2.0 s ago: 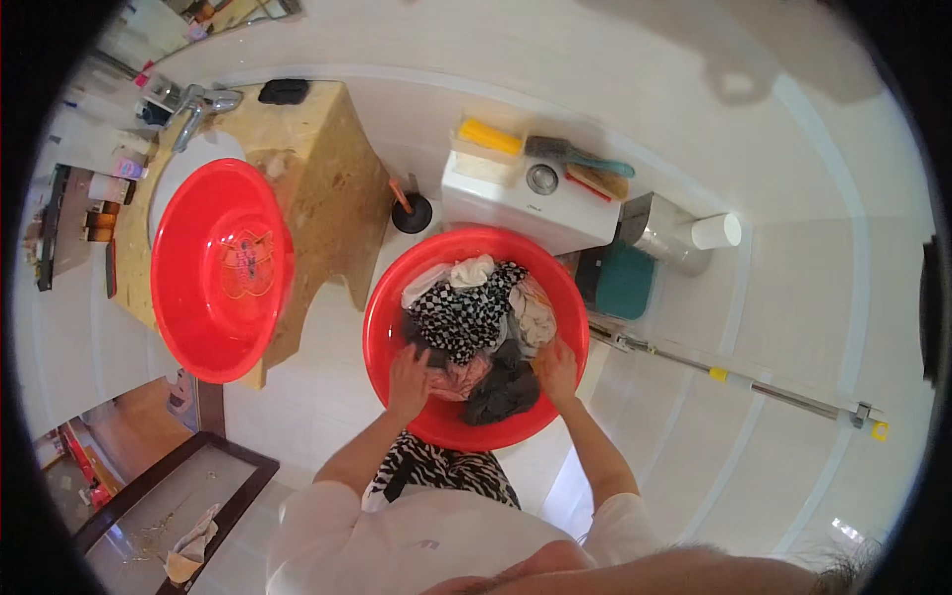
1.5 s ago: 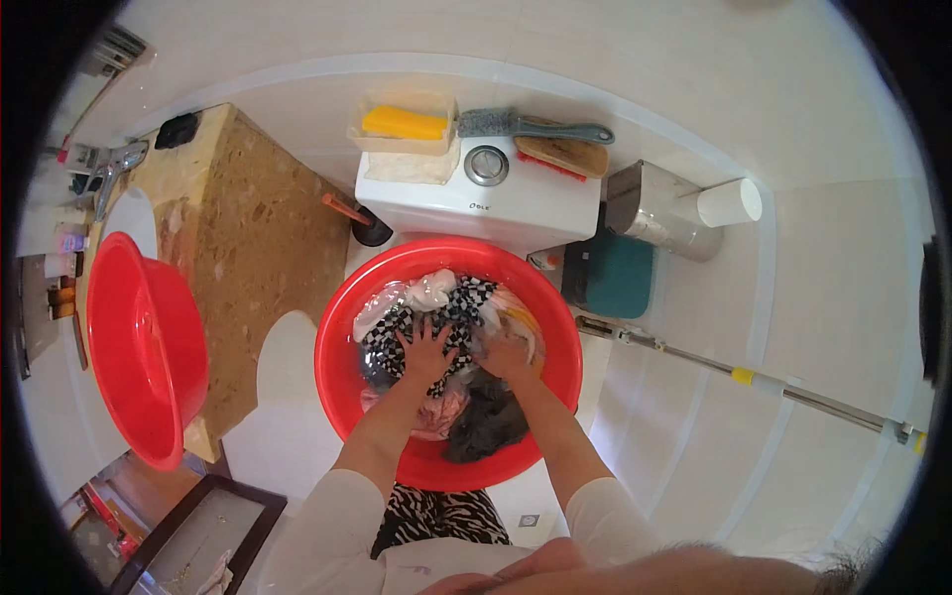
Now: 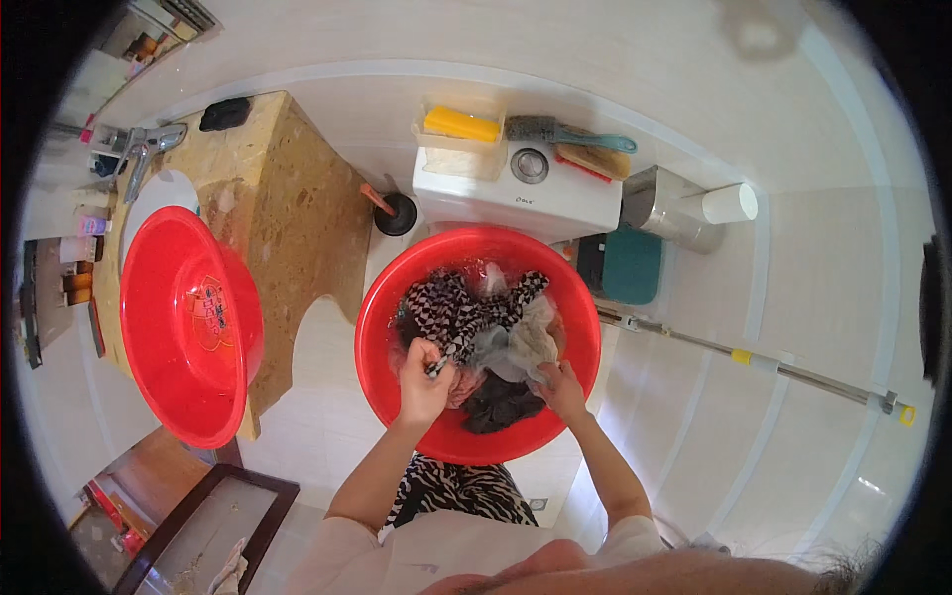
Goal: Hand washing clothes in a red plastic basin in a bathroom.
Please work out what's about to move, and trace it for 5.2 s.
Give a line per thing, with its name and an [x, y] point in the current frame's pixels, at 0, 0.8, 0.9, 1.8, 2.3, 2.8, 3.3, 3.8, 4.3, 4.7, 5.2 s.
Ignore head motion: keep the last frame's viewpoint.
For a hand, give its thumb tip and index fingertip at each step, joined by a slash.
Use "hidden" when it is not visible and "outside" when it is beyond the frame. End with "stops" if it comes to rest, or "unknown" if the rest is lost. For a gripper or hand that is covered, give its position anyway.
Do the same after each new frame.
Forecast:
light blue garment: [509, 351] [529, 334] [540, 346] [459, 288] [479, 294] [474, 294] [478, 308] [484, 291] [463, 299] [465, 300] [471, 291]
black and white checkered garment: [458, 314] [464, 356] [471, 354] [466, 344] stops
left hand: [448, 361]/[434, 359] [499, 443]/[502, 429] [501, 409]/[503, 397] [452, 295]/[428, 280] [455, 303]/[442, 282] [461, 293]/[476, 290] [449, 292]/[451, 292] [463, 286]/[454, 289] [448, 280]/[459, 275] [447, 279]/[467, 279] [441, 284]/[425, 279]
right hand: [541, 386]/[544, 367] [550, 348]/[554, 343] [565, 351]/[567, 345] [485, 290]/[495, 267] [511, 282]/[524, 268] [462, 306]/[473, 293] [501, 274]/[502, 281] [498, 278]/[515, 269] [466, 310]/[473, 289] [455, 307]/[469, 288] [507, 279]/[516, 263]

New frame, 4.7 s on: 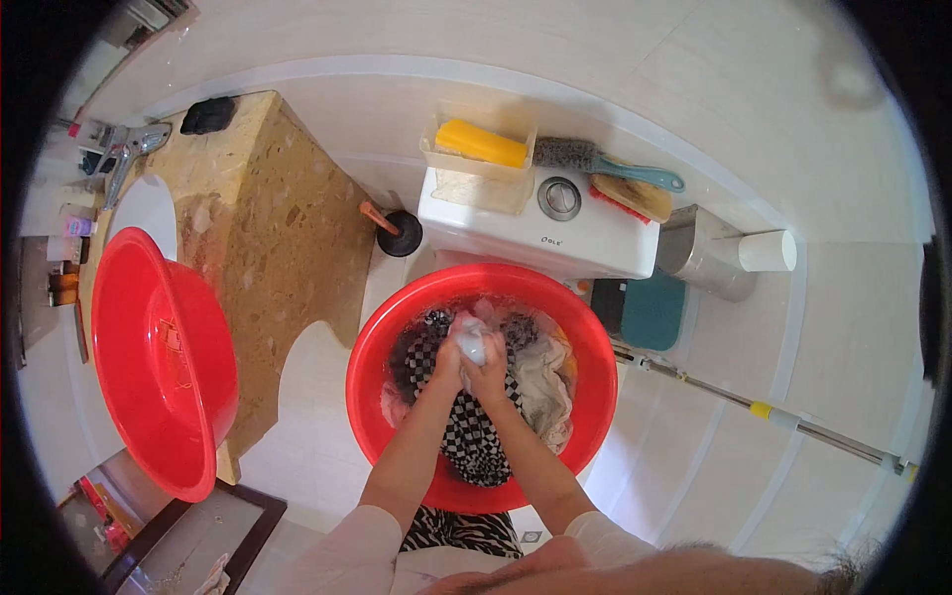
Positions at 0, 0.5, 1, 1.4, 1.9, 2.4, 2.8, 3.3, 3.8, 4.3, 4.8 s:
light blue garment: [472, 344] [478, 332] [479, 336] [476, 348] [492, 343] [475, 339] [480, 339] [477, 360] [470, 356] [460, 356] [471, 375]
left hand: [453, 318]/[475, 319] [445, 322]/[428, 314] [461, 324]/[467, 315] [462, 325]/[481, 327] [468, 339]/[469, 339] [457, 323]/[441, 313] [429, 337]/[421, 333] [403, 392]/[407, 380] [414, 349]/[407, 343] [379, 343]/[382, 341] [413, 349]/[428, 352]
right hand: [460, 351]/[477, 330] [518, 320]/[529, 303] [499, 316]/[503, 308] [454, 374]/[468, 366] [515, 314]/[512, 316] [496, 321]/[511, 307] [542, 344]/[543, 336] [559, 387]/[553, 382] [523, 354]/[528, 347] [540, 348]/[542, 331] [517, 351]/[513, 352]

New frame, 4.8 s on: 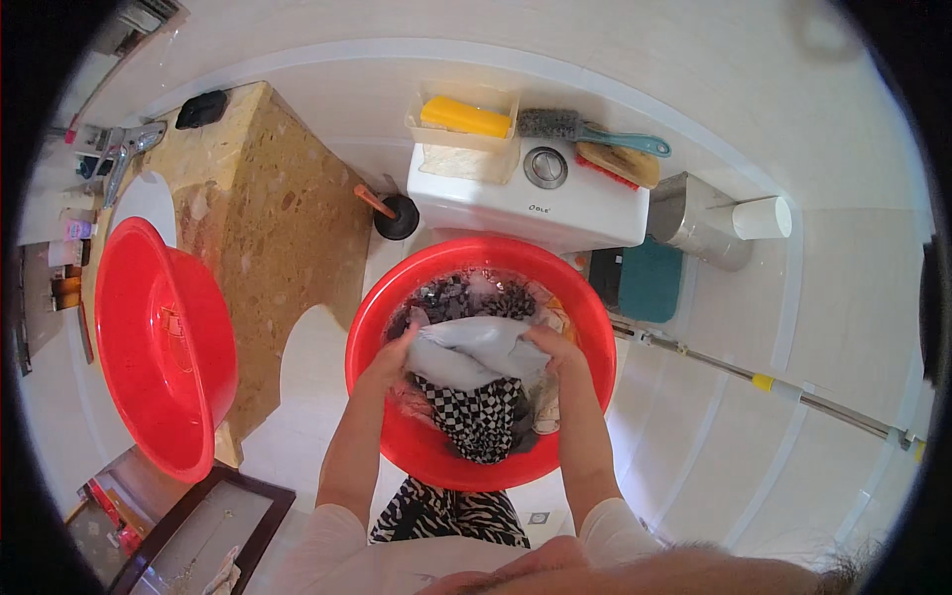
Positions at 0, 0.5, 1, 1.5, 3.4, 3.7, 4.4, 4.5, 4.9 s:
light blue garment: [474, 350] [483, 342] [476, 336] [484, 321] [487, 317] [484, 323] [486, 308] [491, 312] [483, 353]
left hand: [417, 324]/[432, 328] [441, 346]/[425, 329] [422, 363]/[423, 341] [411, 311]/[421, 306] [385, 324]/[391, 327] [392, 303]/[395, 299] [452, 314]/[444, 311] [455, 336]/[447, 323] [434, 406]/[425, 397]
right hand: [520, 325]/[517, 326] [552, 330]/[565, 318] [532, 358]/[533, 329] [550, 330]/[557, 307] [596, 331]/[597, 328] [590, 334]/[590, 318] [526, 316]/[529, 310] [534, 324]/[538, 320] [541, 400]/[543, 387]

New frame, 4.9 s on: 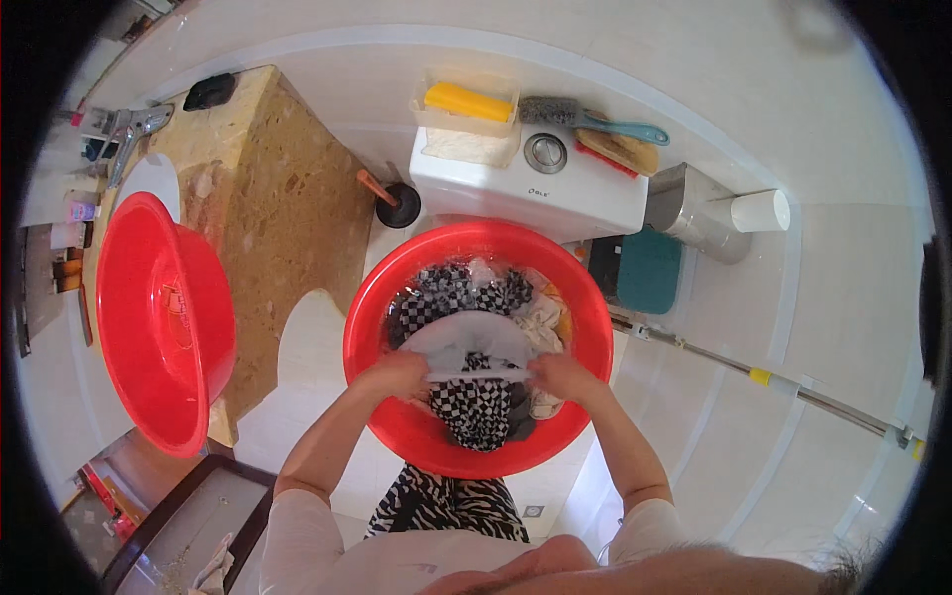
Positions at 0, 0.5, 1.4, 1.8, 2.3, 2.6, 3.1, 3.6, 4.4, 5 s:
light blue garment: [473, 338] [474, 306] [475, 308] [474, 285] [471, 317] [463, 315] [475, 311] [482, 306] [486, 301] [468, 301]
left hand: [424, 392]/[415, 382] [420, 383]/[414, 378] [433, 317]/[431, 296] [388, 290]/[391, 281] [417, 351]/[412, 341] [411, 309]/[400, 309] [466, 338]/[468, 326] [473, 292]/[469, 281] [479, 276]/[473, 271] [412, 305]/[406, 307]
right hand: [531, 386]/[533, 372] [541, 374]/[546, 370] [526, 300]/[523, 290] [582, 282]/[572, 271] [539, 350]/[535, 340] [519, 319]/[528, 318] [535, 320]/[537, 315] [524, 292]/[524, 282] [512, 290]/[530, 270] [514, 296]/[516, 287]

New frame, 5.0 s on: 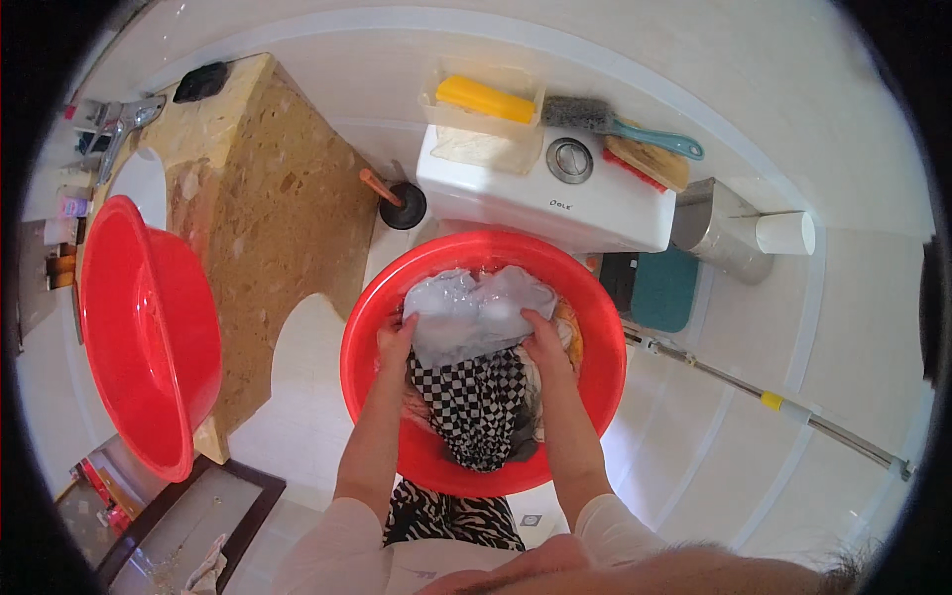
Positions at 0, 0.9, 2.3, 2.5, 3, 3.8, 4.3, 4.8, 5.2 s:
light blue garment: [473, 312] [476, 307] [514, 376] [493, 389] [517, 385] [511, 388] [505, 351] [502, 375] [512, 394]
left hand: [414, 316]/[407, 317] [440, 299]/[439, 297] [464, 378]/[451, 350] [466, 377]/[488, 354] [521, 399]/[520, 395] [501, 361]/[503, 352] [457, 358]/[489, 336] [484, 401]/[469, 364] [493, 409]/[501, 406]
right hand: [522, 309]/[524, 299] [522, 299]/[538, 286] [540, 415]/[537, 377] [524, 409]/[526, 375] [530, 408]/[533, 387] [526, 390]/[526, 375] [538, 395]/[547, 360] [524, 400]/[529, 361] [515, 428]/[525, 411]

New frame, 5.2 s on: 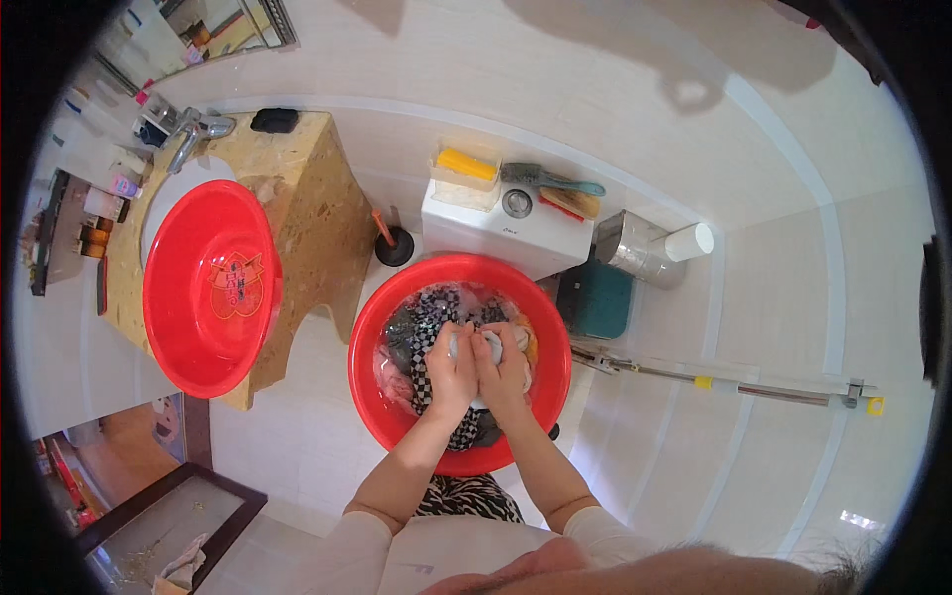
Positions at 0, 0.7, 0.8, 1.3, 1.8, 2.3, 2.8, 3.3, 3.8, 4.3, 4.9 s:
light blue garment: [479, 357] [477, 369] [482, 373] [455, 349] [452, 336] [451, 326] [404, 311] [212, 275] [235, 269] stops
cream garment: [521, 357] [521, 357] [521, 357] [521, 357] [521, 357] [521, 357] [521, 357] [521, 357] [490, 364] [491, 326] [455, 306]
left hand: [464, 331]/[469, 333] [471, 345]/[471, 341] [479, 371]/[484, 361] [439, 341]/[440, 326] [458, 351]/[448, 328] [451, 324]/[453, 314] [400, 309]/[378, 284] [189, 327]/[150, 332] [439, 363]/[436, 341] [459, 385]/[462, 358] [410, 332]/[416, 318]
right hand: [477, 336]/[483, 331] [490, 323]/[482, 329] [505, 311]/[488, 321] [498, 351]/[478, 338] [482, 329]/[484, 322] [477, 320]/[471, 318] [516, 325]/[521, 308] [519, 383]/[518, 373] [498, 369]/[503, 352] [535, 394]/[537, 379] [523, 316]/[525, 303]

